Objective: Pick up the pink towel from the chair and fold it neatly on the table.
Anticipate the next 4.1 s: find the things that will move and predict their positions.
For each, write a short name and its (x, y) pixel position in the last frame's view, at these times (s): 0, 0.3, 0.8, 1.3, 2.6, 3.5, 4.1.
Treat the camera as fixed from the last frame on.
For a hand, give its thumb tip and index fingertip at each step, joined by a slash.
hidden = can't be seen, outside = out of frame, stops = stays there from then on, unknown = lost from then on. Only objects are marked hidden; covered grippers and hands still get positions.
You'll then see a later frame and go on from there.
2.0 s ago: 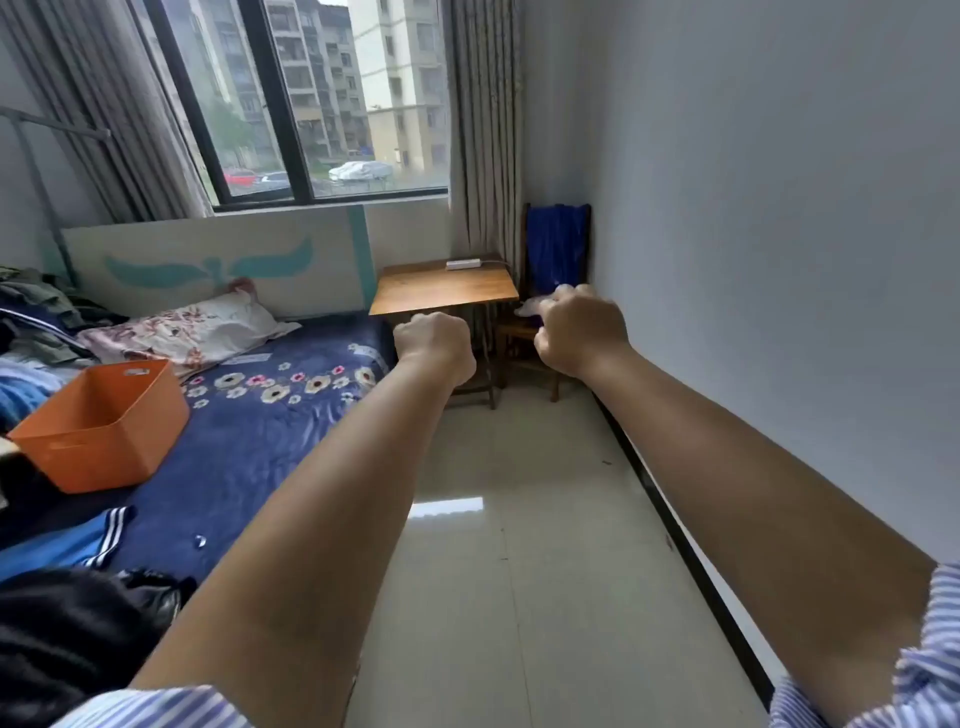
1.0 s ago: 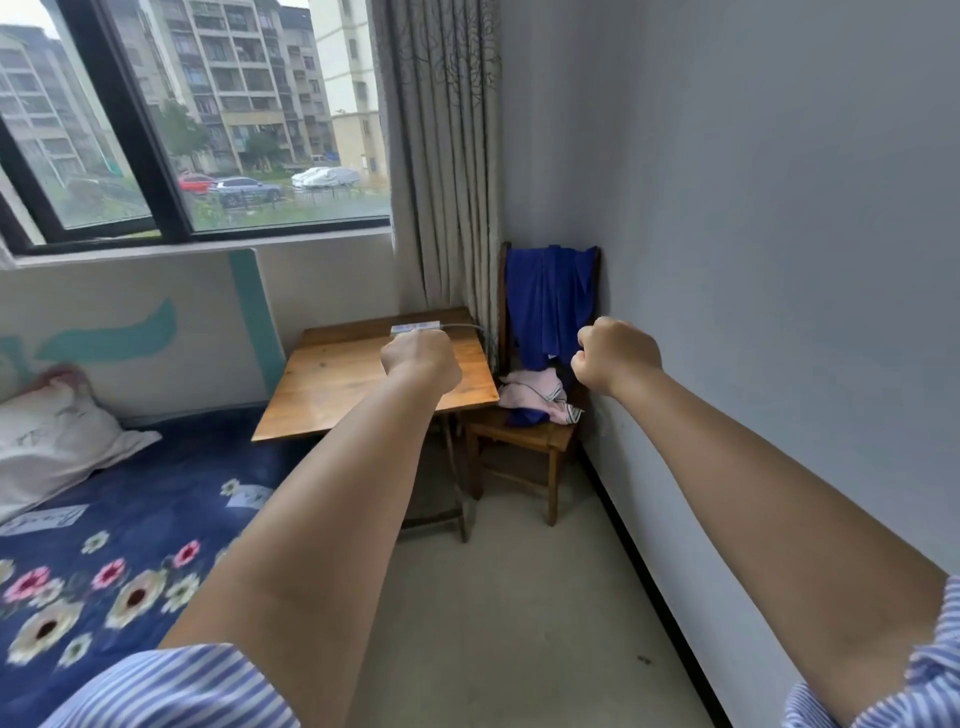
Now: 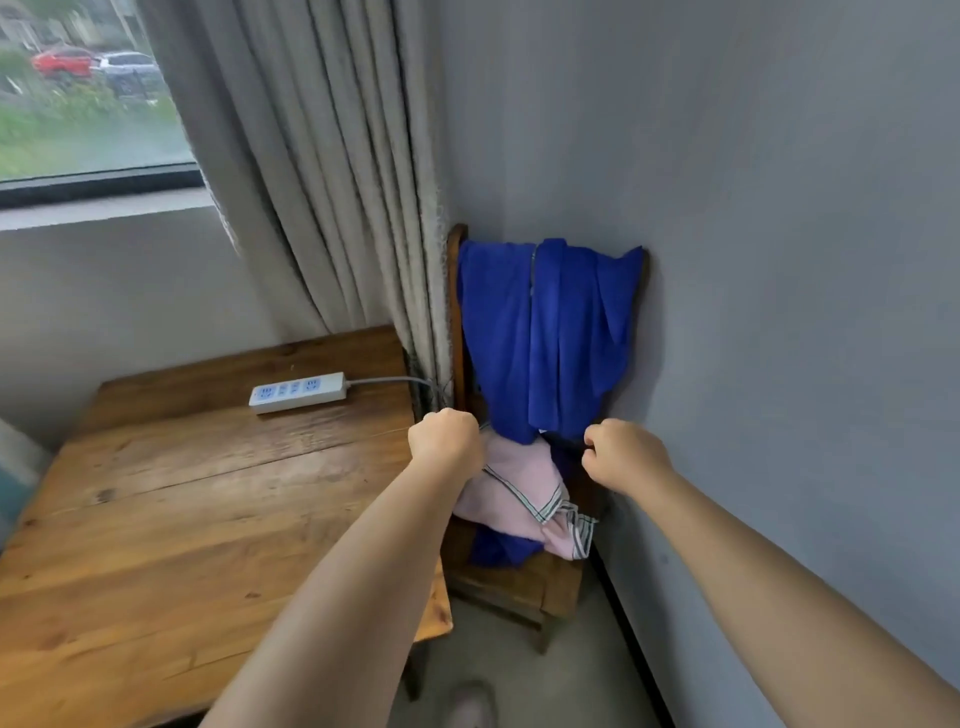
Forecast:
pink towel with striped edges: (522, 492) (522, 492) (509, 478) (511, 477) (112, 489) (155, 542) (135, 556)
left hand: (468, 437)/(463, 437) (464, 428)/(465, 430) (487, 479)/(472, 487) (484, 480)/(486, 487) (34, 504)/(34, 518) (76, 607)/(83, 618) (40, 596)/(50, 622)
right hand: (594, 444)/(591, 437) (556, 439)/(558, 440) (548, 482)/(562, 481) (549, 486)/(551, 490) (189, 376)/(193, 385) (223, 514)/(252, 506) (208, 543)/(201, 555)

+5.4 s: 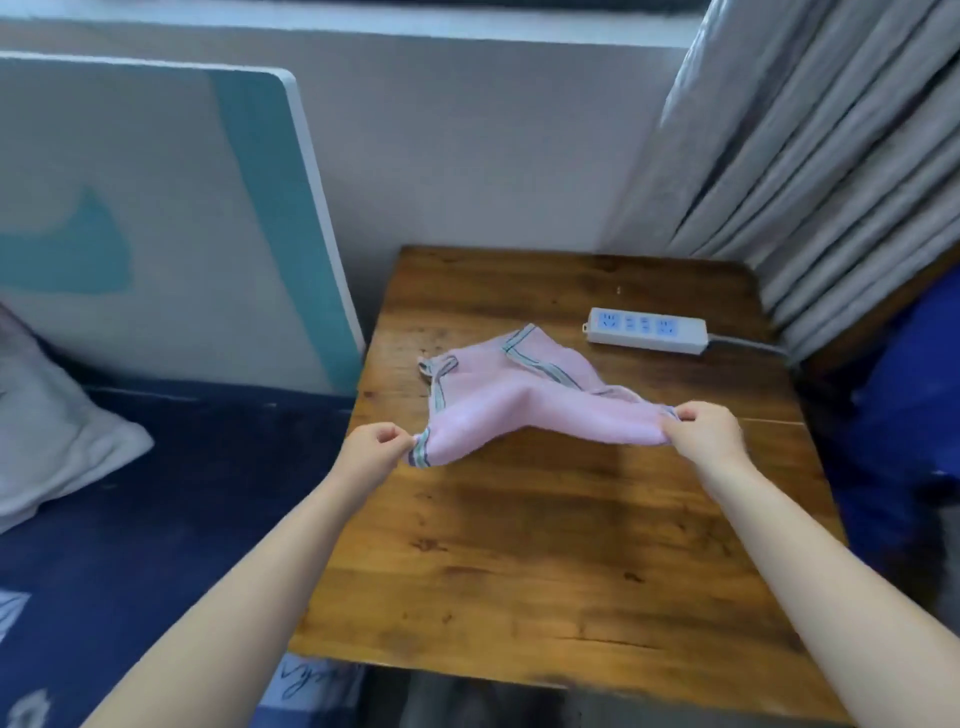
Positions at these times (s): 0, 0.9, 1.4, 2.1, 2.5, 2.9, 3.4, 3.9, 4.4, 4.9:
pink towel with striped edges: (525, 396) (531, 448) (503, 149) (492, 457) (488, 511) (491, 510) (491, 493) (497, 499) (482, 510) (480, 519)
left hand: (412, 439)/(409, 458) (436, 471)/(438, 475) outside (339, 534)/(345, 551) (333, 638)/(338, 639) (392, 474)/(388, 475) (421, 377)/(407, 367) (406, 378)/(405, 386) (333, 457)/(334, 461) (337, 454)/(347, 449)
right hand: (665, 427)/(655, 435) (637, 449)/(628, 455) outside (642, 514)/(645, 523) (648, 625)/(644, 623) (555, 461)/(569, 453) (518, 405)/(531, 402) (571, 411)/(562, 415) (553, 440)/(544, 447) (491, 412)/(507, 405)

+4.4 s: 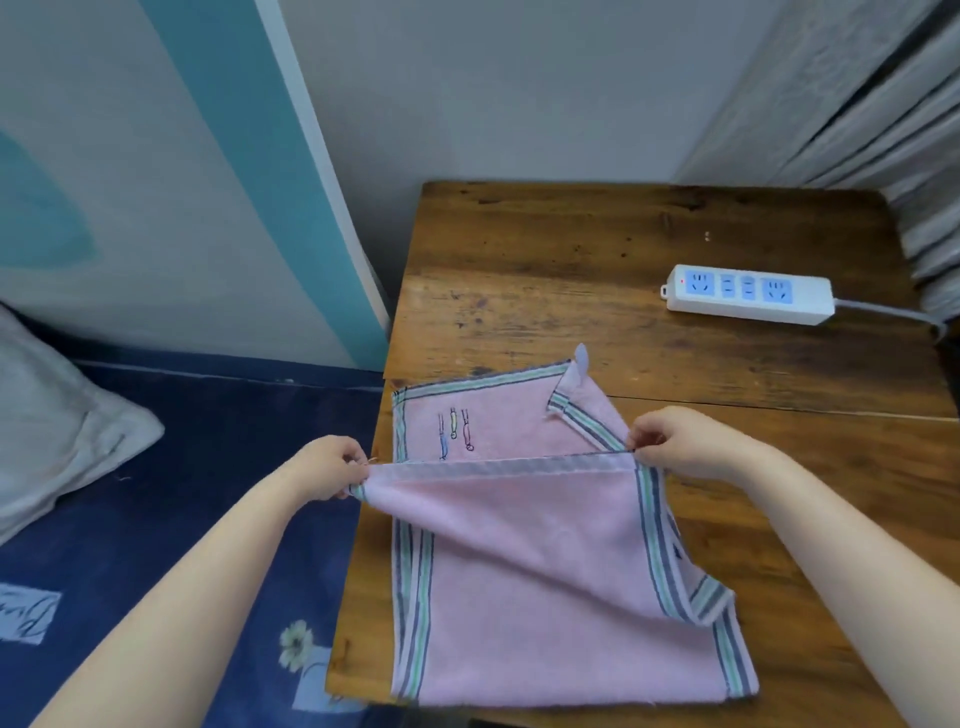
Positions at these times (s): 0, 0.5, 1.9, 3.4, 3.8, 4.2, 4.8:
pink towel with striped edges: (547, 540) (541, 540) (554, 532) (581, 204) outside (711, 203) (626, 212)
left hand: (361, 471)/(363, 479) (366, 464)/(376, 452) (421, 391)/(416, 374) (347, 8)/(352, 51) outside outside (382, 162)/(382, 176)
right hand: (638, 456)/(626, 465) (549, 407)/(569, 395) (648, 365)/(648, 359) (912, 6)/outside outside outside outside/(927, 84)

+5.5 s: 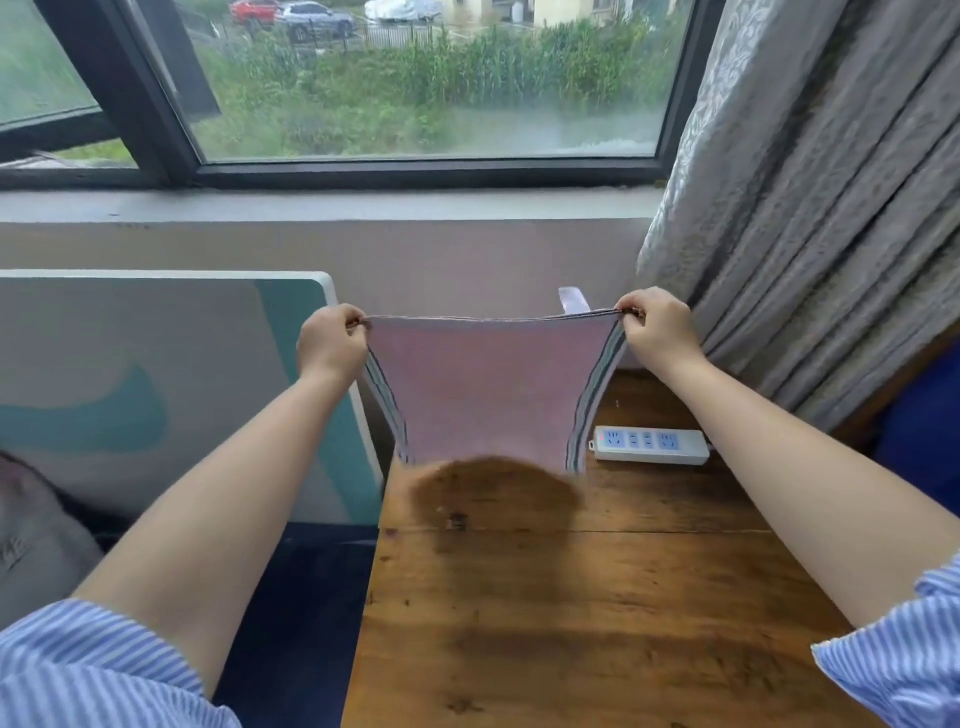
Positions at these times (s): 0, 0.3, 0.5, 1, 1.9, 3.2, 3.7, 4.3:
pink towel with striped edges: (492, 390) (489, 412) (491, 493) (497, 563) stops
left hand: (355, 321)/(360, 317) (369, 442)/(374, 441) (385, 561)/(386, 566) (384, 702)/(394, 696) (447, 564)/(439, 528) (461, 471)/(455, 448) (441, 486)/(433, 457) (476, 652)/(476, 599)
right hand: (632, 313)/(618, 307) (625, 437)/(612, 432) (621, 557)/(607, 551) (667, 726)/(641, 709) (547, 543)/(553, 511) (491, 471)/(493, 445) (537, 478)/(541, 451) (549, 647)/(542, 599)

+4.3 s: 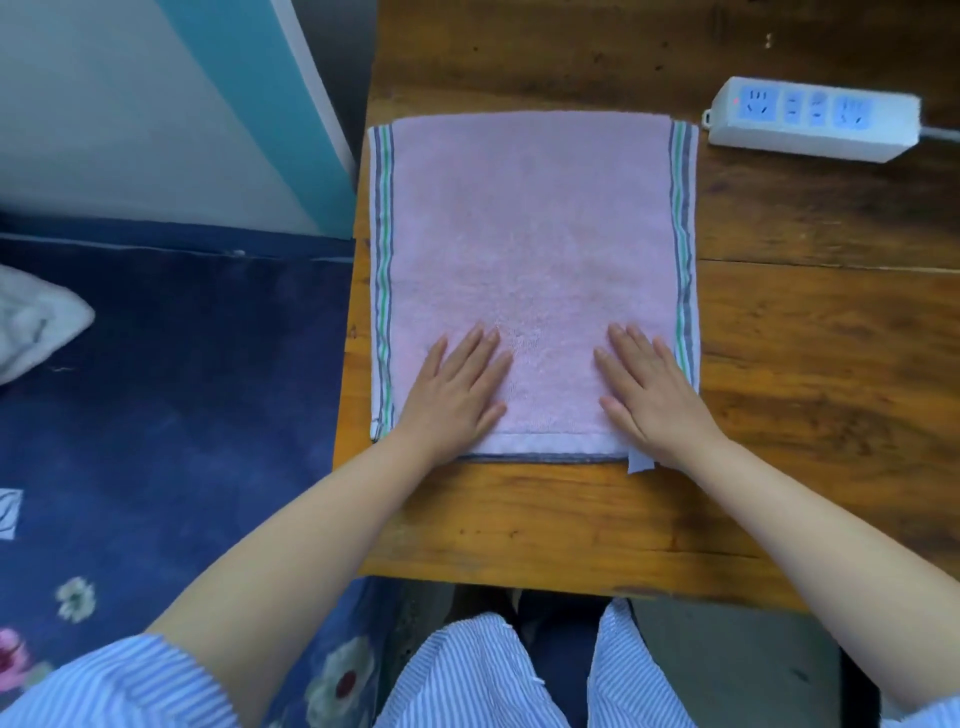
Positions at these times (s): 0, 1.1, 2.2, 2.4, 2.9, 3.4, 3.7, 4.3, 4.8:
pink towel with striped edges: (533, 282) (537, 299) (538, 356) (535, 342) (527, 329) (526, 324) (526, 324) (525, 328) (540, 310)
left hand: (500, 396)/(502, 336) (394, 439)/(415, 427) (387, 308)/(391, 316) (377, 259)/(385, 259) (375, 240)/(370, 246) (492, 347)/(475, 299) (488, 358)/(472, 302) (470, 340)/(460, 280) (546, 314)/(524, 258)
right hand: (600, 397)/(595, 340) (672, 451)/(666, 464) (655, 330)/(641, 334) (658, 267)/(648, 283) (645, 226)/(633, 233) (549, 332)/(558, 289) (540, 360)/(552, 308) (668, 365)/(718, 344) (687, 339)/(682, 331)

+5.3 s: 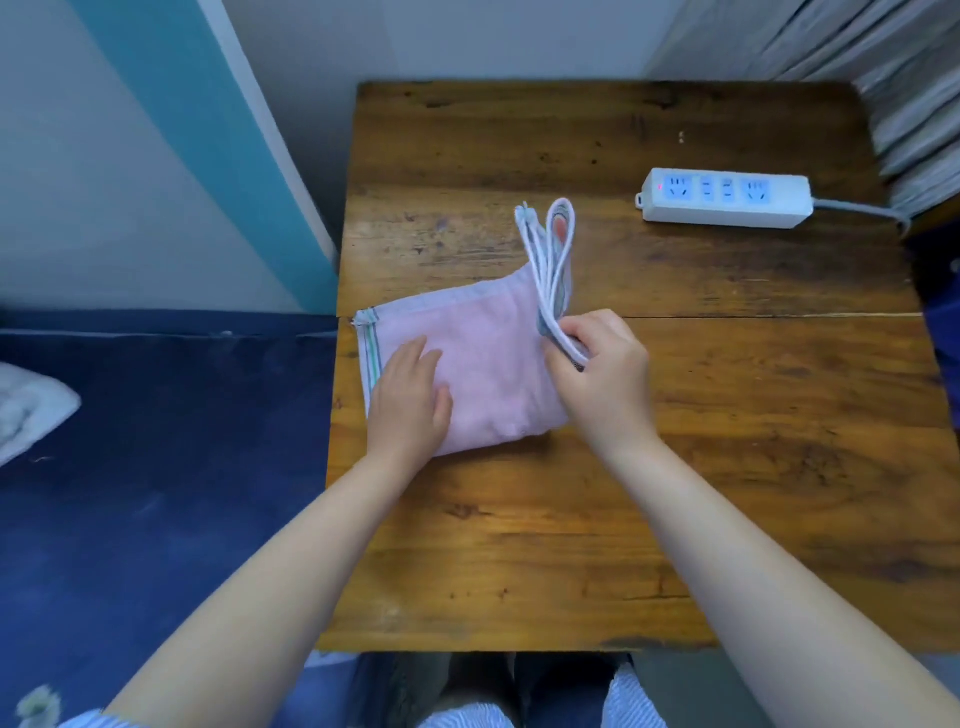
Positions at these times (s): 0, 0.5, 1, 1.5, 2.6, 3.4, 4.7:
pink towel with striped edges: (480, 353) (443, 362) (439, 365) (429, 369) (438, 372) (431, 377) hidden
left hand: (439, 382)/(433, 345) (303, 431)/(326, 424) (393, 324)/(389, 339) (369, 355)/(353, 334) (424, 360)/(406, 318) (399, 486)/(397, 480) unknown
right hand: (554, 343)/(548, 342) (391, 419)/(395, 407) (491, 440)/(482, 380) (518, 448)/(480, 407) (524, 452)/(484, 406) (509, 386)/(487, 382) unknown

